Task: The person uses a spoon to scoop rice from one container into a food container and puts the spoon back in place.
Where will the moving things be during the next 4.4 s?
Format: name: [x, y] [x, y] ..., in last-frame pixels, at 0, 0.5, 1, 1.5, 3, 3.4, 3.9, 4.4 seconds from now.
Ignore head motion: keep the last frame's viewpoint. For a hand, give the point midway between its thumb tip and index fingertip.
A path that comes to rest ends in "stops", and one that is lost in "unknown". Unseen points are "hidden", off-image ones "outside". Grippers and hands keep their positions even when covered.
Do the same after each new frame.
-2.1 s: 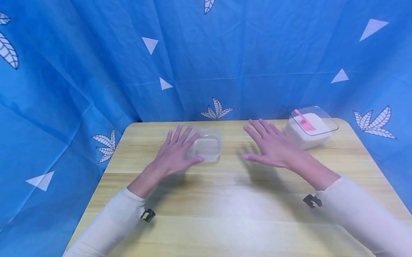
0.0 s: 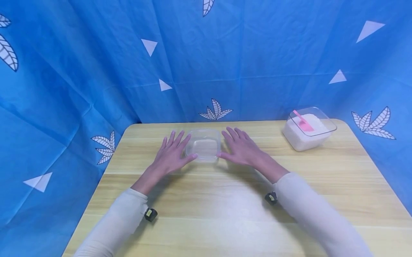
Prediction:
small clear plastic food container: [203, 146] [203, 146] [203, 146] [203, 146] [204, 146] [207, 147] [211, 148] [218, 150]
left hand: [190, 145] [188, 144] [188, 142] [187, 141] [185, 145] [189, 146] [193, 149] [199, 151]
right hand: [218, 143] [215, 142] [214, 142] [214, 141] [216, 141] [220, 143] [225, 145] [231, 147]

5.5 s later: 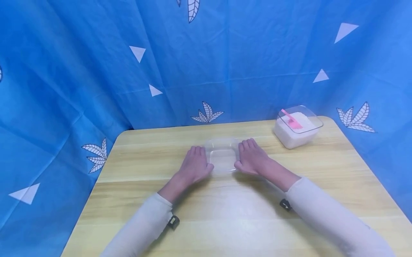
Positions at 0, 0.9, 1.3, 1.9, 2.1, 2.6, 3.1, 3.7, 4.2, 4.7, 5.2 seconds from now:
right hand: [237, 153] [239, 154] [237, 152] [245, 137] [248, 133] [259, 125] [271, 120] [283, 112] [282, 112] [287, 113] [288, 113]

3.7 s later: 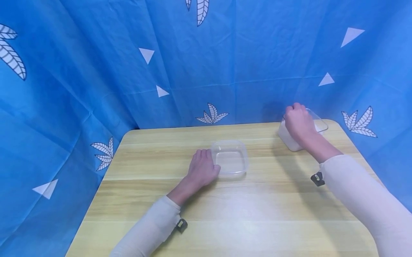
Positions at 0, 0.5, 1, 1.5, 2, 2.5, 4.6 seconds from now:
pink plastic scoop: hidden hidden [293, 116] [299, 125] [300, 126] [303, 125] hidden
right hand: [288, 115] [287, 115] [292, 116] [293, 116] [296, 119] [304, 119] unknown

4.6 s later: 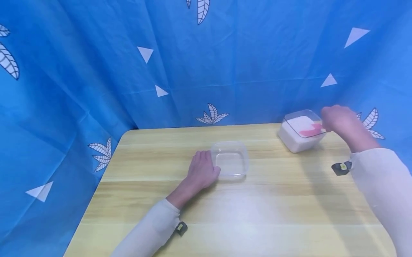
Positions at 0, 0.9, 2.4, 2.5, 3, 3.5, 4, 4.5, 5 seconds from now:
pink plastic scoop: hidden [315, 130] [313, 122] [313, 122] [306, 124] [295, 126] [278, 132] [266, 138] [255, 143]

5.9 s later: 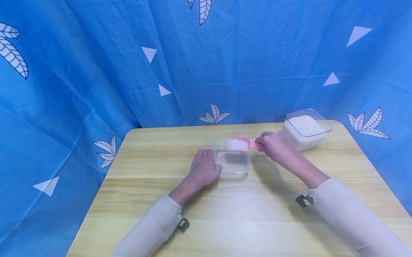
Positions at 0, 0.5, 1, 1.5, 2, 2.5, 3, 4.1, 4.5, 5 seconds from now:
pink plastic scoop: [243, 145] [236, 147] [237, 148] [239, 150] [240, 149] [240, 149] [242, 148] [267, 129] [285, 121] [300, 117]
right hand: [256, 147] [251, 149] [251, 148] [254, 148] [252, 147] [252, 145] [255, 143] [286, 129] [305, 123] [320, 120]

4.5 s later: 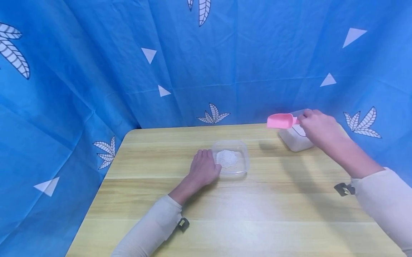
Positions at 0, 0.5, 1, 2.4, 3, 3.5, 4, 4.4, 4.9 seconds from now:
pink plastic scoop: [283, 121] [298, 118] [312, 117] [302, 129] [301, 130] [302, 129] [303, 128] [306, 127] [309, 126]
right hand: [302, 123] [317, 120] [332, 120] [308, 127] [301, 129] unknown

